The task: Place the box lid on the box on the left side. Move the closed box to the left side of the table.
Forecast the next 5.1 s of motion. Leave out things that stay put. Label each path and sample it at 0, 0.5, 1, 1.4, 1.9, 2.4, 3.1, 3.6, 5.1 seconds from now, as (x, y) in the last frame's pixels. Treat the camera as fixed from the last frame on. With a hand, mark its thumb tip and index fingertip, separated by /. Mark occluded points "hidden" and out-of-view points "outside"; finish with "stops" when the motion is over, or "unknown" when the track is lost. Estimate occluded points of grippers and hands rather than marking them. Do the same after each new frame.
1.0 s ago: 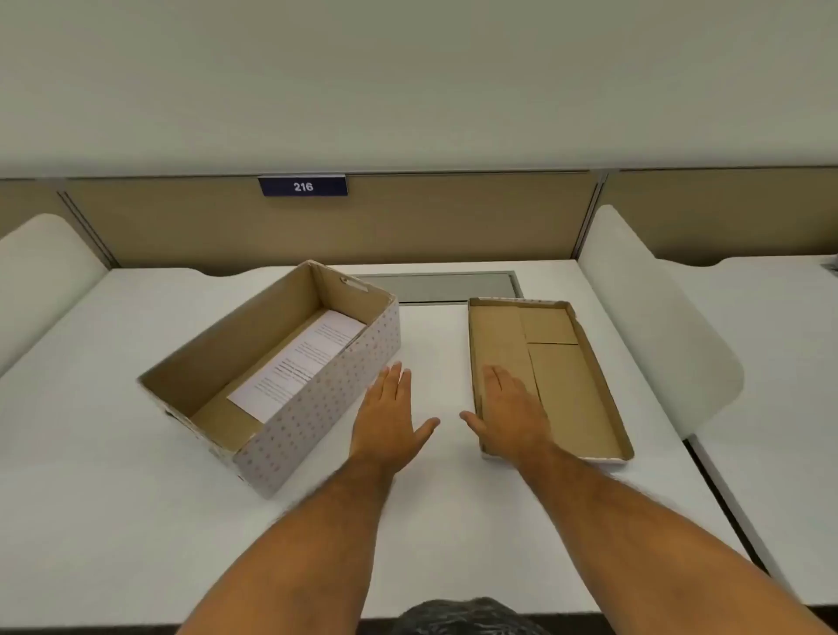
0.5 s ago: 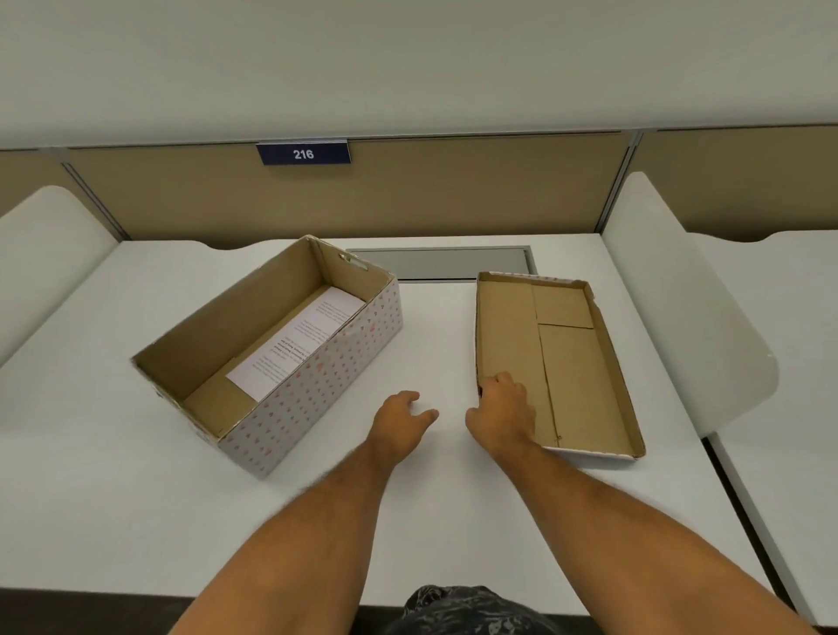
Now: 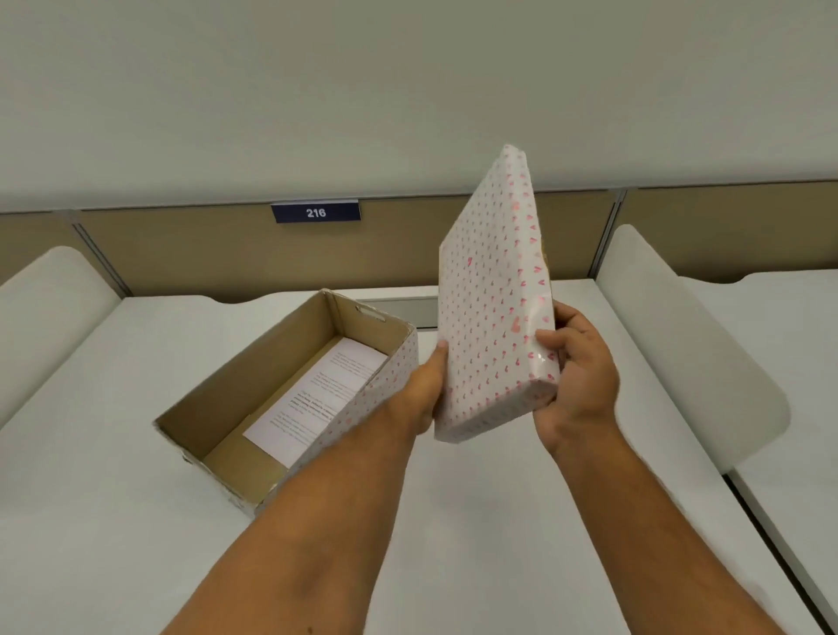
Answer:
heart-patterned box lid: (495, 301) (319, 335) (271, 382) (284, 379) (301, 379) (302, 376) (289, 377) (171, 343) (20, 298)
heart-patterned cardboard box: (291, 397) (291, 397) (291, 397) (291, 397) (291, 397) (291, 397) (290, 405) (178, 370) (49, 333)
left hand: (451, 337)/(471, 365) (271, 305)/(263, 330) (231, 350)/(225, 361) (260, 340)/(259, 322) (286, 344)/(279, 321) (275, 344)/(263, 330) (267, 347)/(262, 330) (146, 334)/(156, 316) (50, 345)/(52, 333)
right hand: (536, 332)/(534, 307) (352, 374)/(370, 381) (304, 406)/(351, 392) (317, 392)/(363, 359) (323, 386)/(374, 353) (326, 387)/(373, 354) (328, 388)/(362, 379) (189, 375)/(251, 341) (65, 351)/(106, 328)

